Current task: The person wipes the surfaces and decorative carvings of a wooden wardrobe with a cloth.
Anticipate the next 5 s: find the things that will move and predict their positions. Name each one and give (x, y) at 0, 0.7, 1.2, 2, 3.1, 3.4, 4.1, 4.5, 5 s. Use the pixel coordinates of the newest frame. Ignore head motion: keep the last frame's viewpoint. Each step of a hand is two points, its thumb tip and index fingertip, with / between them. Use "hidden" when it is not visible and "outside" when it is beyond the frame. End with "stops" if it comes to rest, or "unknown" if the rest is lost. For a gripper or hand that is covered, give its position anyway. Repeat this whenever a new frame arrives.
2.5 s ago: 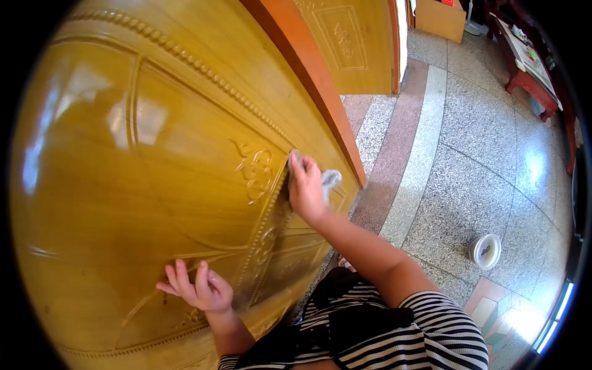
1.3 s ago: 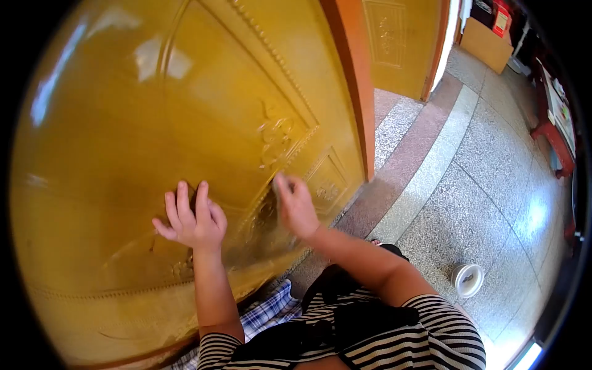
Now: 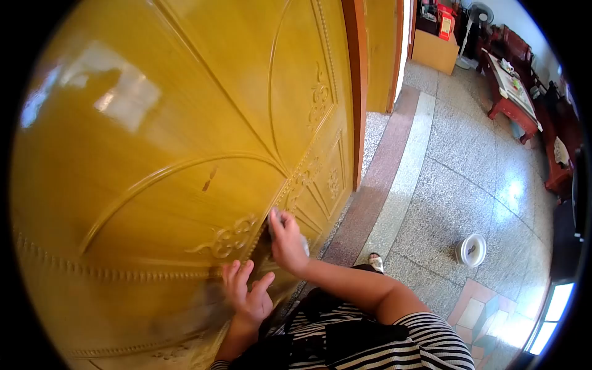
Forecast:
gray cleaning cloth: (280, 225) (410, 180) (412, 183) (350, 188) (339, 200) (338, 215) (351, 115) (312, 141) (329, 80)
left hand: (258, 281)/(268, 276) (323, 264)/(332, 258) (389, 198)/(381, 183) (332, 189)/(346, 180) (334, 227)/(329, 215) (326, 224)/(321, 213) (293, 249)/(265, 234) (268, 270)/(233, 261) (274, 286)/(237, 281)
right hand: (282, 237)/(274, 209) (419, 162)/(411, 160) (428, 147)/(418, 145) (395, 207)/(386, 196) (341, 210)/(342, 203) (337, 224)/(334, 209) (357, 107)/(360, 101) (304, 156)/(316, 134) (318, 103)/(324, 82)

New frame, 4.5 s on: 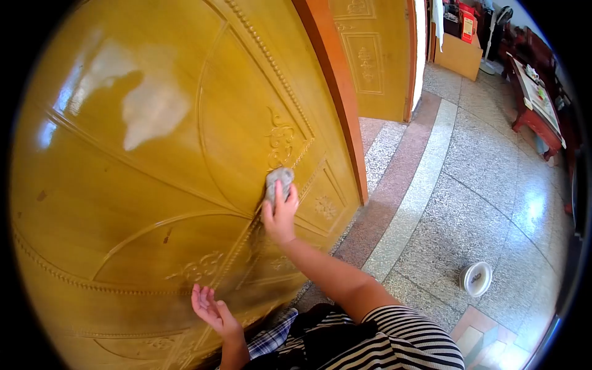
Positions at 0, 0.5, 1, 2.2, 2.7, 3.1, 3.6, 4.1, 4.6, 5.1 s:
gray cleaning cloth: (278, 183) (289, 122) (268, 64) (316, 158) (297, 152) (267, 124) (273, 119) (284, 123) (286, 135) (259, 148)
left hand: (218, 301)/(192, 291) (220, 314)/(192, 306) (230, 307)/(208, 297) (233, 324)/(223, 315) (234, 324)/(226, 316) (236, 319)/(229, 309) (243, 317)/(238, 310) (245, 319)/(239, 310) (249, 311)/(243, 302) (252, 303)/(248, 295)
right hand: (270, 198)/(282, 176) (277, 149)/(282, 126) (259, 104)/(269, 72) (316, 164)/(319, 146) (297, 166)/(298, 145) (266, 151)/(267, 124) (283, 142)/(270, 111) (295, 141)/(283, 116) (294, 152)/(283, 125) (274, 164)/(254, 137)

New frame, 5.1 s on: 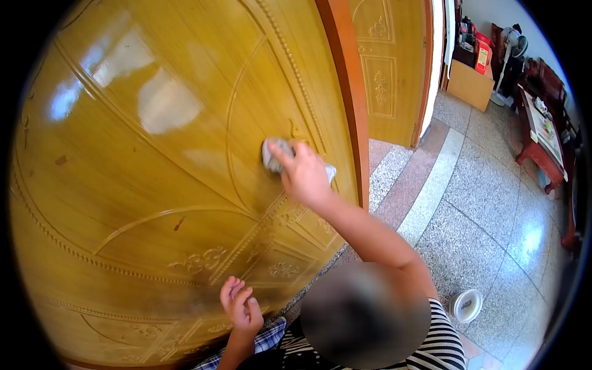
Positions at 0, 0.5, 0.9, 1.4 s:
gray cleaning cloth: (278, 154) (277, 137) (272, 143) (266, 164)
right hand: (289, 171)/(275, 144) (282, 160)/(276, 127) (275, 167)/(273, 132) (272, 183)/(267, 147)

